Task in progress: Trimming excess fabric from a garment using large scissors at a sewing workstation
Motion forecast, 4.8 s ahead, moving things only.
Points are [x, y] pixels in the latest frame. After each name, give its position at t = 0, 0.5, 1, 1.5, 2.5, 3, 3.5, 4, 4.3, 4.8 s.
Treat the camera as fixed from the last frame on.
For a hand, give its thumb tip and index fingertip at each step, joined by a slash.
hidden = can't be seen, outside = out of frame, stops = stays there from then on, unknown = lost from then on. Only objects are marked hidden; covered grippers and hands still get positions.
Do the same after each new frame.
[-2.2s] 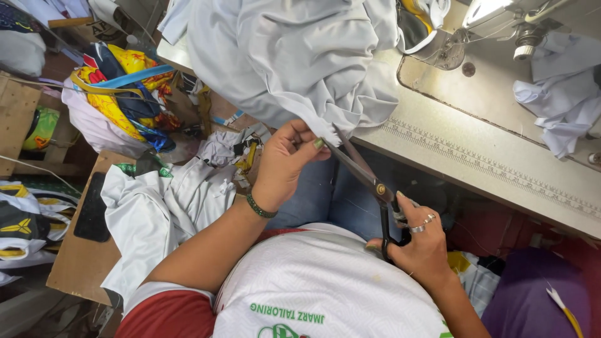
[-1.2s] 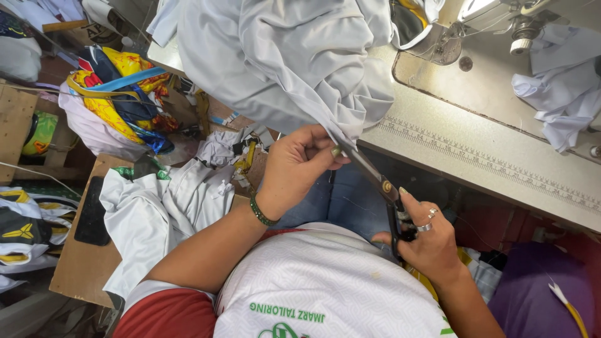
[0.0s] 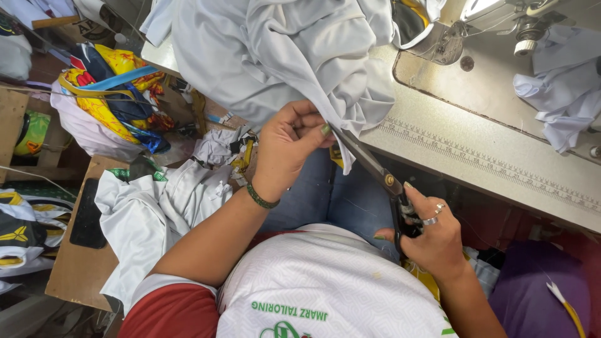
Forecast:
large black tailor's scissors: [389, 180] [387, 174] [386, 179] [385, 170] [391, 168] [393, 169] [394, 163] [396, 166] [399, 174] [398, 168]
left hand: [330, 129]/[324, 106] [343, 142]/[318, 92] [328, 120]/[319, 89] [340, 134]/[329, 102] [343, 131]/[331, 97] [346, 135]/[334, 97] [361, 151]/[335, 89] [366, 166]/[342, 100] [343, 115]/[335, 82] [360, 131]/[350, 96]
right hand: [378, 229]/[409, 185] [374, 223]/[405, 176] [376, 225]/[405, 183] [371, 216]/[404, 173] [374, 218]/[413, 171] [374, 220]/[415, 171] [373, 216]/[415, 166] [378, 218]/[416, 173] [383, 222]/[420, 181] [380, 215]/[417, 175]

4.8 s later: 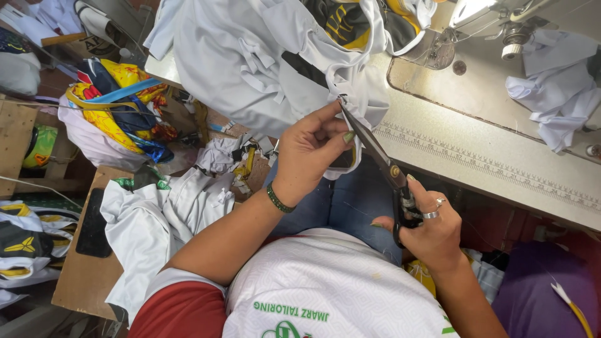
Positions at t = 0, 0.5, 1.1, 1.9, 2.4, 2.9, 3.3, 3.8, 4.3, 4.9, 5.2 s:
large black tailor's scissors: [394, 172] [394, 183] [366, 189] [377, 204] [368, 199] [384, 198] [471, 98] [375, 184] [393, 201] [399, 208] [403, 204]
white jersey with black and yellow inner side: [284, 66] [283, 67] [281, 72] [277, 77] [277, 72] [283, 51] [285, 55] [284, 72] [284, 78] [293, 83] [294, 81]
left hand: [354, 136]/[344, 102] [345, 155]/[348, 124] [297, 115]/[301, 132] [293, 125]/[297, 132] [322, 154]/[321, 159] [352, 53]/[346, 62] [285, 8]/outside [298, 132]/[291, 100] [332, 144]/[322, 137] [347, 158]/[344, 141] [347, 160]/[345, 144]
right hand: [378, 219]/[413, 178] [387, 249]/[404, 190] [392, 253]/[371, 197] [414, 274]/[383, 212] [397, 268]/[382, 214] [394, 252]/[398, 210] [431, 173]/[474, 126] [371, 242]/[390, 192] [379, 258]/[412, 207] [381, 264]/[423, 217] [385, 263]/[428, 214]

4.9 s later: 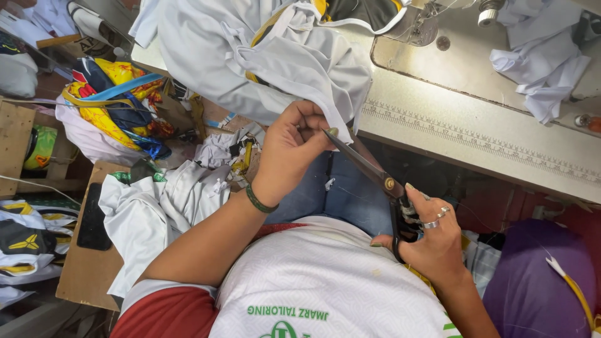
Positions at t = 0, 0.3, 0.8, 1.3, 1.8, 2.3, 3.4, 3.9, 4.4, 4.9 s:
large black tailor's scissors: [389, 184] [392, 180] [391, 184] [386, 173] [388, 173] [394, 161] [398, 158] [397, 156] [399, 162] [419, 167]
left hand: [331, 132]/[327, 115] [331, 135]/[328, 118] [338, 138]/[332, 121] [343, 147]/[328, 109] [323, 116]/[317, 97] [332, 118]/[330, 97] [336, 108]/[334, 85] [346, 117]/[329, 68] [348, 109]/[347, 77] [349, 66]/[359, 83]
right hand: [374, 241]/[411, 190] [377, 240]/[416, 187] [374, 239]/[411, 190] [376, 228]/[405, 178] [379, 223]/[408, 177] [380, 206]/[414, 159] [380, 205]/[418, 158] [378, 208]/[416, 162] [379, 217]/[420, 168] [394, 211]/[443, 169]

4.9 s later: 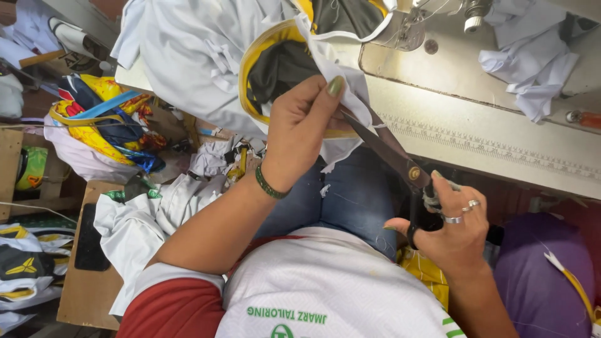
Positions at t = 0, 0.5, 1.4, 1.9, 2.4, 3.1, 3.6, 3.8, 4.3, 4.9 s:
large black tailor's scissors: [413, 174] [419, 170] [420, 170] [418, 172] [413, 172] [411, 175] [404, 174] [400, 170] [362, 169] [377, 180]
white jersey with black and yellow inner side: [258, 68] [265, 73] [269, 75] [269, 75] [274, 73] [272, 73] [267, 79] [266, 80] [258, 87] [268, 88]
left hand: [335, 83]/[347, 99] [363, 125]/[368, 86] [377, 140]/[373, 96] [371, 137]/[367, 90] [385, 139]/[382, 119] [377, 149]/[379, 133] [308, 61]/[315, 19] [306, 46]/[324, 38] [261, 125]/[249, 104] [314, 148]/[307, 137]
right hand: [391, 219]/[437, 176] [392, 220]/[442, 173] [394, 222]/[443, 174] [391, 221]/[440, 176] [388, 224]/[433, 172] [392, 227]/[431, 178] [392, 227]/[424, 180] [388, 225]/[419, 178] [361, 218]/[382, 170] [374, 222]/[395, 175]

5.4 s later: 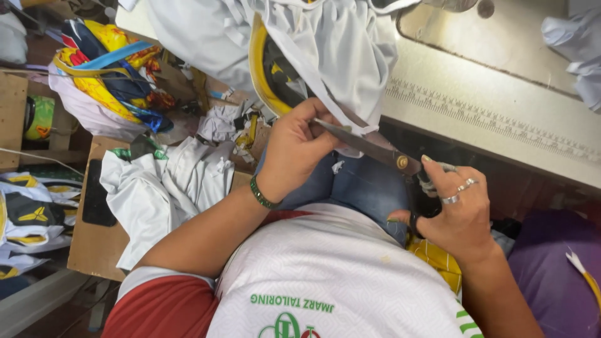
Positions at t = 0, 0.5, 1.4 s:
left hand: [342, 130]/[343, 117] [347, 131]/[347, 96] [348, 127]/[349, 96]
right hand: [387, 215]/[427, 161] [393, 220]/[432, 165] [400, 223]/[435, 172]

